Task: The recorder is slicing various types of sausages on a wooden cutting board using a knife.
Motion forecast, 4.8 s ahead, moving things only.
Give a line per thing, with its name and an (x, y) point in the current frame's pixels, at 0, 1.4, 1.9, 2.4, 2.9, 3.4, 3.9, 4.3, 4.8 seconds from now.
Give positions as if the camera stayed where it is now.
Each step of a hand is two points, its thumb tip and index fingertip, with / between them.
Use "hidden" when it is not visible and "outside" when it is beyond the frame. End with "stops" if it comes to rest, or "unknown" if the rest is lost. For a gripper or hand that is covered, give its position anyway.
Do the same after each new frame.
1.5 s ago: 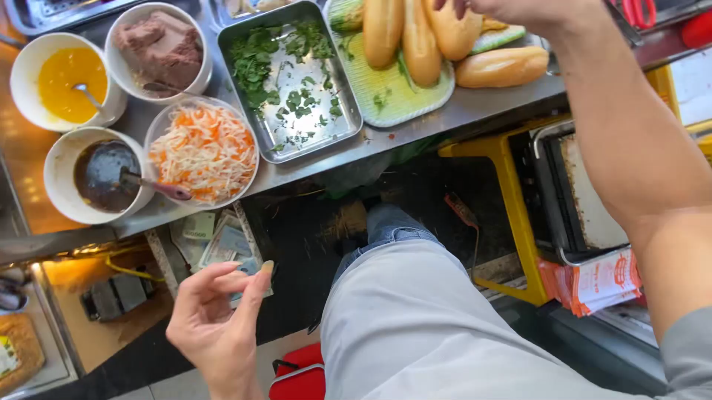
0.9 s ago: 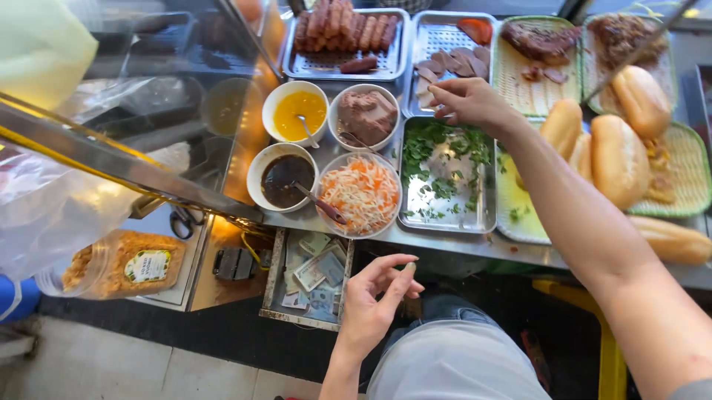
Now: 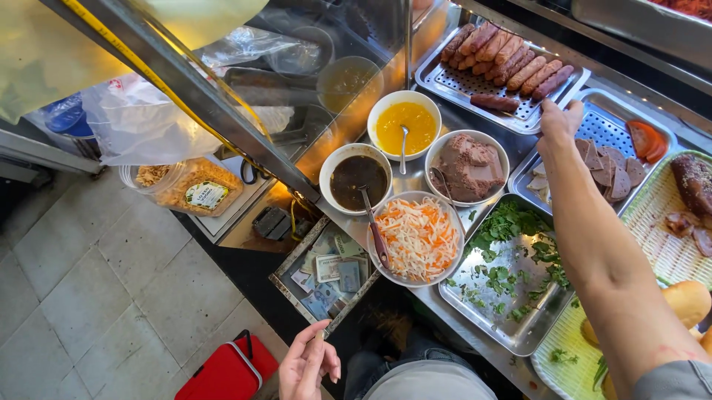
perforated metal tray of sausages: (501, 76) hidden outside outside (34, 26) outside outside stops
round wooden cutting board: hidden outside outside outside outside outside outside outside (142, 1)
scored golden-brown sausage: (541, 78) hidden (73, 120) (55, 55) (67, 10) outside outside stops
scored tan sausage: (526, 73) hidden (65, 129) (48, 61) (62, 16) outside outside stops
left hand: (318, 342)/(325, 322) (25, 227)/(67, 212) outside/(6, 197) (0, 120)/(7, 118) (28, 68)/(32, 66) (35, 30)/(45, 26) (51, 20)/(71, 27) outside outside

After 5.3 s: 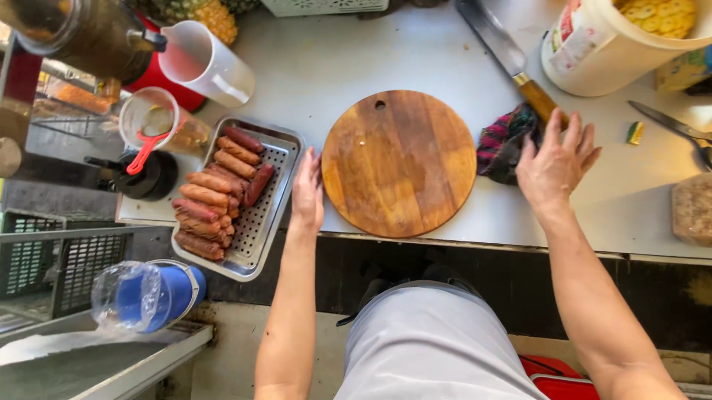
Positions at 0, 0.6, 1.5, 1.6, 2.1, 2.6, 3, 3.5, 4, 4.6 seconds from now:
large knife with wooden handle: (512, 64) (491, 78) (491, 78) (491, 78) (491, 78) (491, 78) (491, 78) (491, 78) (500, 89) (510, 101)
dark multicolored cloth: (508, 147) (431, 160) (356, 168) (439, 162) (341, 130) (321, 199) (366, 176) (536, 198) stops
left hand: (301, 156)/(312, 148) (308, 194)/(329, 184) (295, 191)/(335, 181) (295, 191)/(332, 181) (279, 195)/(318, 180) (281, 197)/(316, 180) (335, 160)/(358, 136) (378, 183)/(389, 160) (239, 182)/(191, 161) (266, 187)/(217, 144)
right hand: (523, 141)/(551, 117) (423, 171)/(425, 145) (368, 183)/(353, 159) (415, 177)/(412, 151) (344, 143)/(337, 117) (318, 196)/(307, 172) (376, 170)/(372, 141) unknown

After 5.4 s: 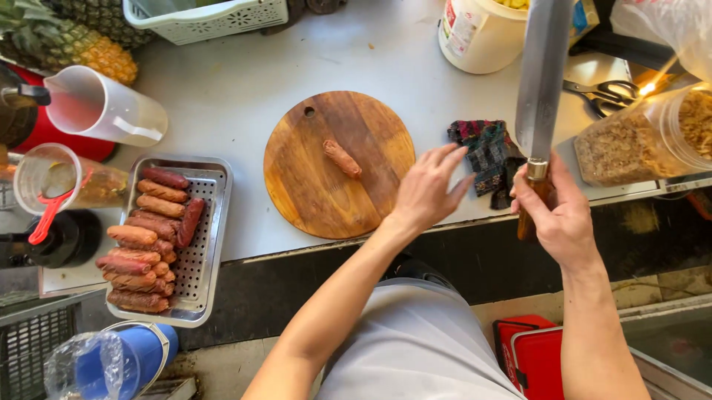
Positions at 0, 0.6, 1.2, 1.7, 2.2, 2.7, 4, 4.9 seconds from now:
large knife with wooden handle: (540, 128) (489, 112) (390, 124) (381, 156) (498, 192) (493, 145) (339, 173) (353, 186)
dark multicolored cloth: (487, 158) (454, 152) (413, 159) (379, 139) (391, 91) (452, 127) stops
scored orange-brown sausage: (343, 158) (343, 158) (343, 158) (343, 158) (343, 158) (343, 158) (318, 172) (320, 171)
left hand: (469, 178)/(460, 148) (441, 146)/(458, 138) (421, 164)/(416, 149) (383, 135)/(373, 124) (400, 83)/(376, 74) (343, 154)/(336, 138) (342, 186)/(321, 158) (342, 184)/(322, 158)
right hand: (514, 186)/(520, 151) (491, 185)/(519, 141) (429, 199)/(444, 136) (423, 229)/(437, 170) (503, 264)/(555, 207) (467, 228)/(511, 173) (365, 207)/(367, 191) (377, 223)/(383, 207)

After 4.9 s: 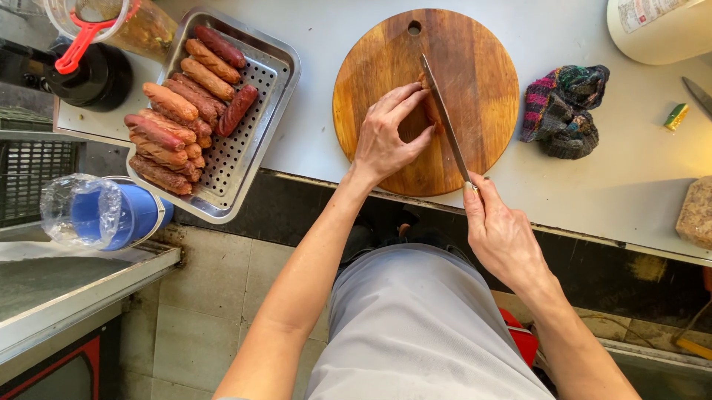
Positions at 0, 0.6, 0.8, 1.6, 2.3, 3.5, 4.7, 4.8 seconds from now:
large knife with wooden handle: (453, 139) (444, 123) (439, 111) (434, 162) (469, 129) (441, 125) (447, 141) (446, 139)
scored orange-brown sausage: (432, 107) (432, 100) (432, 100) (469, 92) stops
light orange sausage: (170, 101) (170, 101) (170, 101) (170, 101) (168, 108) (426, 109) stops
left hand: (431, 130)/(425, 90) (429, 130)/(423, 90) (429, 130)/(422, 90) (378, 116)/(371, 89) (201, 118)/(148, 79) (427, 137)/(419, 93) stops
right hand: (469, 191)/(472, 175) (460, 170)/(462, 153) (452, 158)/(455, 142) (460, 206)/(461, 188) (484, 173)/(490, 164) (458, 175)/(462, 158) (461, 185)/(465, 171) (459, 182)/(463, 169)

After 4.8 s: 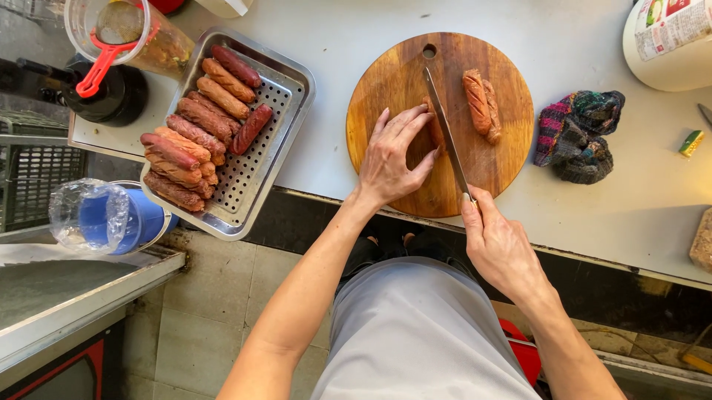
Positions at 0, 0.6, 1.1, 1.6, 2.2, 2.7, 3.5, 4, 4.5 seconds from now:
large knife with wooden handle: (455, 158) (446, 139) (473, 177) (468, 171) (475, 158) (480, 161) (466, 159) (459, 153) (460, 167)
light orange sausage: (435, 124) (440, 123) (434, 136) (478, 110) stops
scored golden-brown sausage: (227, 80) (227, 80) (227, 80) (227, 80) (227, 80) (236, 80) (446, 137) stops
left hand: (435, 154)/(429, 111) (434, 156)/(428, 111) (431, 167)/(426, 123) (226, 157)/(153, 127) (260, 107)/(207, 64) (261, 99)/(217, 40) (445, 169)/(441, 124) (443, 168)/(439, 128) (442, 167)/(439, 130)
right hand: (467, 202)/(471, 188) (458, 190)/(462, 175) (483, 232)/(482, 219) (483, 215)/(484, 206) (489, 203)/(494, 192) (494, 204)/(496, 192) (481, 205)/(483, 189) (473, 204)/(477, 186) (474, 217)/(479, 200)

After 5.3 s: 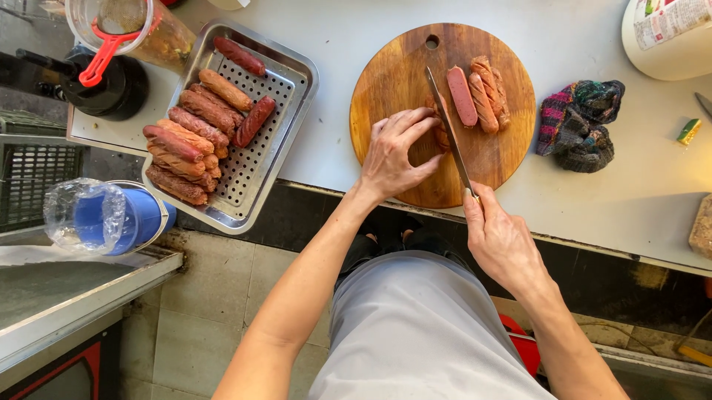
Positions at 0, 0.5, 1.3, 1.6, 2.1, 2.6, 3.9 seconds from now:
large knife with wooden handle: (456, 153) (452, 140) (469, 161) (476, 150) (458, 173) (469, 163) (452, 152)
scored golden-brown sausage: (441, 123) (439, 118) (439, 110) (436, 119) (466, 113) stops
scored tan sausage: (226, 90) (226, 90) (226, 90) (226, 90) (223, 85) (221, 79) (433, 129)
left hand: (439, 158)/(435, 120) (440, 155)/(434, 116) (439, 146)/(434, 119) (441, 143)/(429, 123) (279, 96)/(261, 79) (243, 95)/(205, 52) (432, 161)/(427, 123)
right hand: (470, 199)/(474, 185) (467, 191)/(469, 176) (481, 203)/(481, 190) (485, 193)/(482, 183) (476, 214)/(476, 201) (487, 203)/(487, 190) (468, 198)/(470, 180)

